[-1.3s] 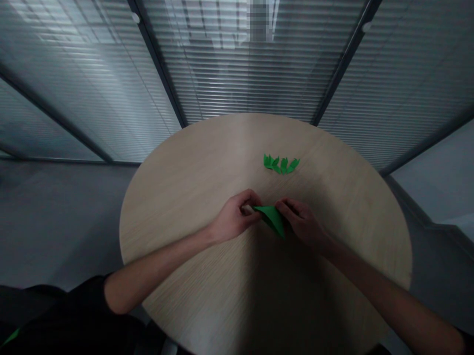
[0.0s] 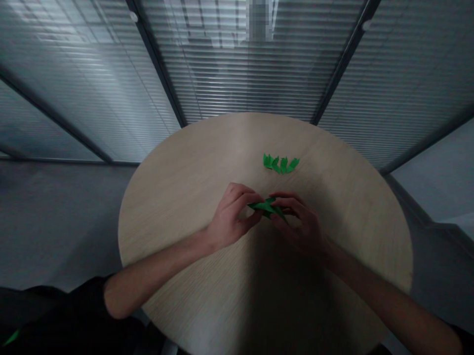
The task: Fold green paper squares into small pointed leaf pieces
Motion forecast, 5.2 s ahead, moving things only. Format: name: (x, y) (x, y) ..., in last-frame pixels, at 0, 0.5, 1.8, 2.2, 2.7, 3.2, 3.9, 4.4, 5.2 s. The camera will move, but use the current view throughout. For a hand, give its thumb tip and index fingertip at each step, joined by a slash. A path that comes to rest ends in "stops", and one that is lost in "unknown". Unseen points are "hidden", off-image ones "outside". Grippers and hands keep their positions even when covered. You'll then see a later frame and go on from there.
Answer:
left hand: (261, 210)/(264, 204) (257, 204)/(260, 199) (270, 214)/(264, 213) (267, 212)/(268, 210) (267, 208)/(269, 213) (273, 217)/(268, 214) (272, 216)/(265, 213) (271, 209)/(268, 212) (267, 201)/(261, 218)
right hand: (272, 215)/(271, 207) (281, 207)/(277, 199) (272, 209)/(271, 211) (272, 209)/(272, 211) (273, 208)/(271, 208) (274, 209)/(272, 209) (275, 202)/(272, 207) (274, 204)/(273, 208) (272, 210)/(269, 209)

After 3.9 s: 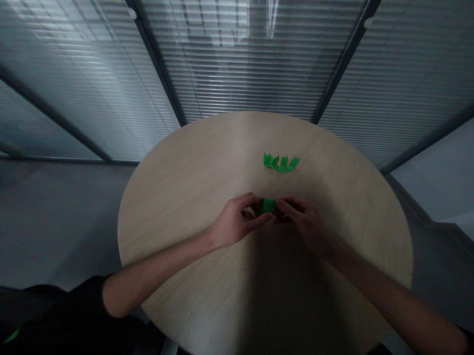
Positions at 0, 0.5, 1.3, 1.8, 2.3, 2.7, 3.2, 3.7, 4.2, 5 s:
left hand: (273, 215)/(266, 212) (271, 209)/(269, 211) (267, 200)/(261, 218) (268, 203)/(263, 217) (268, 206)/(260, 213) (269, 203)/(263, 211) (268, 204)/(263, 211) (268, 204)/(263, 211) (269, 205)/(264, 212) (272, 207)/(266, 211)
right hand: (276, 201)/(273, 207) (275, 203)/(274, 207) (272, 209)/(269, 208) (275, 202)/(274, 210) (277, 200)/(273, 213) (272, 209)/(269, 212) (275, 208)/(272, 212) (277, 207)/(273, 213) (276, 206)/(274, 216) (275, 204)/(276, 213)

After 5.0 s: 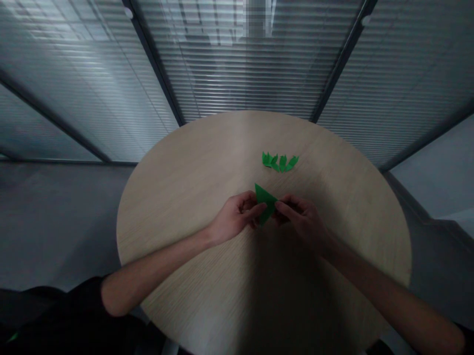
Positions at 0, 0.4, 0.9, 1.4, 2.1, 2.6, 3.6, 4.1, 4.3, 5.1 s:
folded green paper: (266, 203) (266, 204) (268, 202) (265, 202) (268, 205) (267, 206) (265, 210) (263, 217) (263, 218) (261, 223)
left hand: (270, 205)/(265, 209) (271, 210)/(263, 211) (269, 212)/(266, 203) (266, 214)/(270, 202) (266, 211)/(267, 203) (265, 211)/(267, 209) (270, 210)/(269, 206) (271, 209)/(268, 216) (270, 207)/(266, 217) (270, 211)/(263, 224)
right hand: (274, 202)/(275, 211) (272, 206)/(272, 211) (273, 205)/(272, 209) (271, 208)/(269, 209) (271, 210)/(270, 212) (270, 208)/(273, 210) (272, 205)/(272, 211) (270, 207)/(271, 216) (269, 207)/(271, 216) (269, 212)/(271, 226)

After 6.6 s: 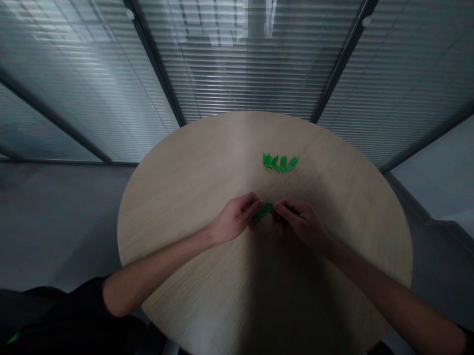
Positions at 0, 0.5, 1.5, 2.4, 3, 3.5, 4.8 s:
folded green paper: (264, 211) (268, 202) (267, 205) (265, 210) (271, 208) (272, 214) (268, 209)
left hand: (266, 203)/(259, 215) (267, 207)/(258, 223) (272, 213)/(267, 204) (268, 202)/(261, 209) (267, 206)/(264, 201) (270, 230)/(269, 204) (268, 211)/(263, 209)
right hand: (273, 204)/(274, 219) (277, 200)/(276, 213) (275, 201)/(273, 215) (273, 211)/(272, 209) (277, 204)/(273, 206) (273, 206)/(272, 207) (273, 213)/(274, 212)

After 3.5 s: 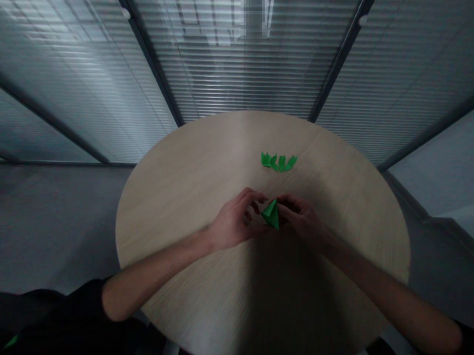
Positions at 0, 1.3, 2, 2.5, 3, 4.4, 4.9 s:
folded green paper: (271, 213) (267, 208) (271, 205) stops
left hand: (269, 229)/(268, 203) (267, 210)/(262, 208) (263, 216)/(269, 209) (265, 211)/(264, 204) (264, 209)/(262, 208) (264, 210)/(261, 208) (268, 218)/(264, 211)
right hand: (272, 205)/(271, 206) (272, 212)/(273, 211) (277, 202)/(270, 197) (268, 215)/(267, 199) (269, 216)/(266, 202) (276, 213)/(273, 203) (274, 210)/(269, 205)

